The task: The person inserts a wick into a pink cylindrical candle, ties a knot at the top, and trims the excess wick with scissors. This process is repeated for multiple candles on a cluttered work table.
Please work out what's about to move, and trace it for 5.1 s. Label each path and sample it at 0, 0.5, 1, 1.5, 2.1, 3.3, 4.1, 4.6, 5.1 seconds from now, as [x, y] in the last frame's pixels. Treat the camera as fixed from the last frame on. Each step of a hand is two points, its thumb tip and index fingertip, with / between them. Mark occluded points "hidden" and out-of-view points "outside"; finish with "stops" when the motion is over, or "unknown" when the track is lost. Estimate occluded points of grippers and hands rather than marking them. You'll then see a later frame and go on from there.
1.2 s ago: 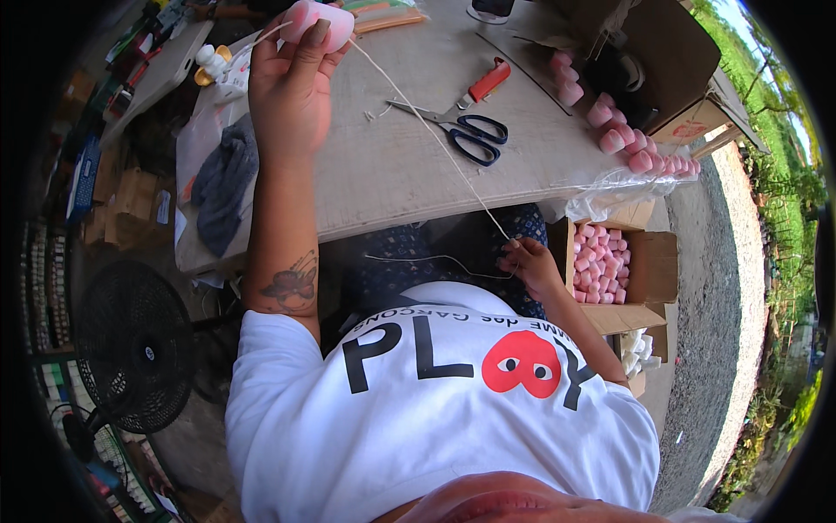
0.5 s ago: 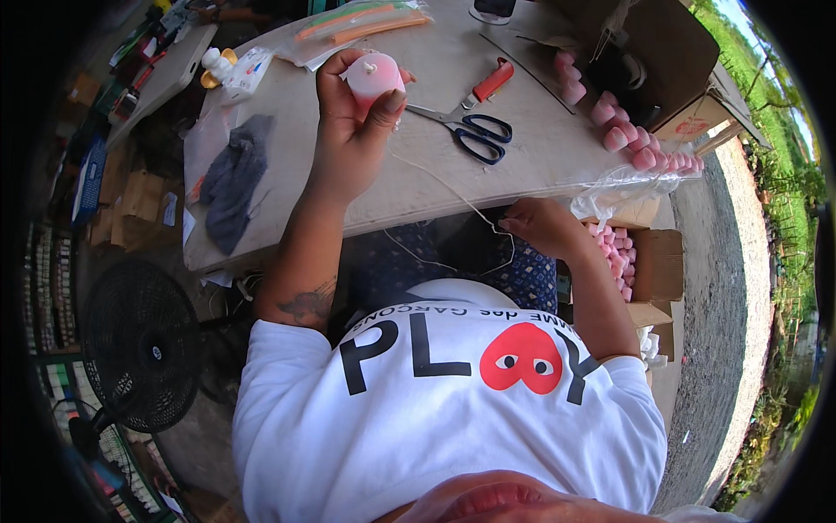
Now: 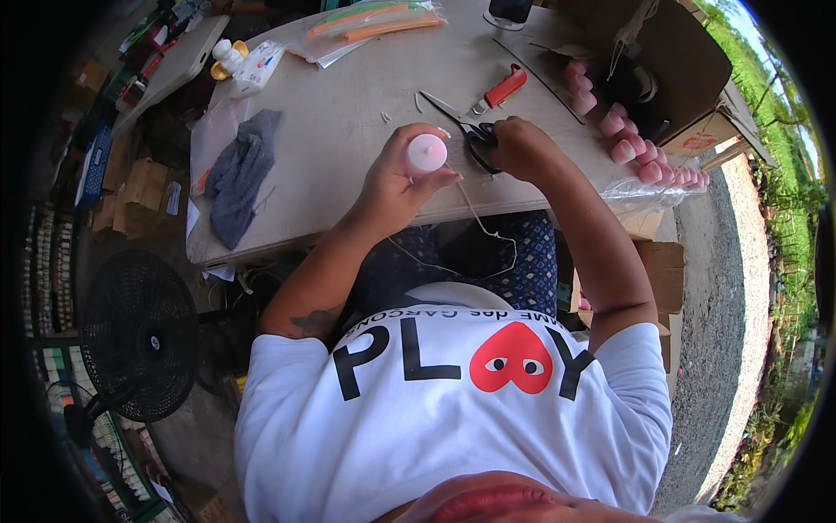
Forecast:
pink cylindrical candle: [426, 154] [481, 149] [500, 151] [499, 147] [348, 90] [289, 79] stops
long white wick string: [486, 231] [487, 235] [496, 239] [494, 240] [466, 213] [488, 189] [537, 146] [543, 135] [506, 168]
dark-handled scissors: [466, 128] [693, 158] [627, 176] [645, 183] [556, 161] [574, 133] stops
left hand: [456, 178]/[441, 136] [483, 165]/[485, 129] [500, 168]/[500, 128] [503, 162]/[502, 121] [356, 68]/[354, 78] [448, 251]/[454, 249] [563, 72]/[557, 66] [570, 69]/[566, 66] [531, 66]/[552, 34]
right hand: [494, 147]/[500, 145] [630, 173]/[649, 124] [566, 207]/[592, 164] [570, 200]/[595, 158] [573, 192]/[576, 172] [534, 220]/[537, 215] [598, 149]/[590, 139] stops

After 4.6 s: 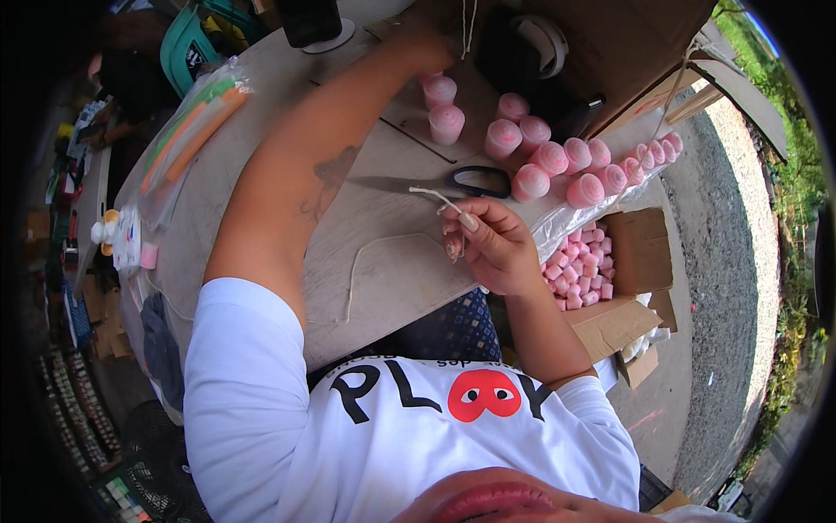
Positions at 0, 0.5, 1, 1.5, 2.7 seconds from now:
long white wick string: [379, 239] [344, 309] [293, 373] [292, 388] [224, 357]
pink cylindrical candle: hidden [294, 147] [244, 322] [256, 349] [316, 364]
left hand: [443, 53]/[440, 50] [306, 160]/[295, 97] [209, 326]/[241, 292] [212, 349]/[251, 319] [332, 388]/[294, 317]
right hand: [471, 216]/[449, 204] [460, 230]/[449, 220] [360, 370]/[361, 373] [342, 401]/[337, 415] [366, 369]/[362, 357]

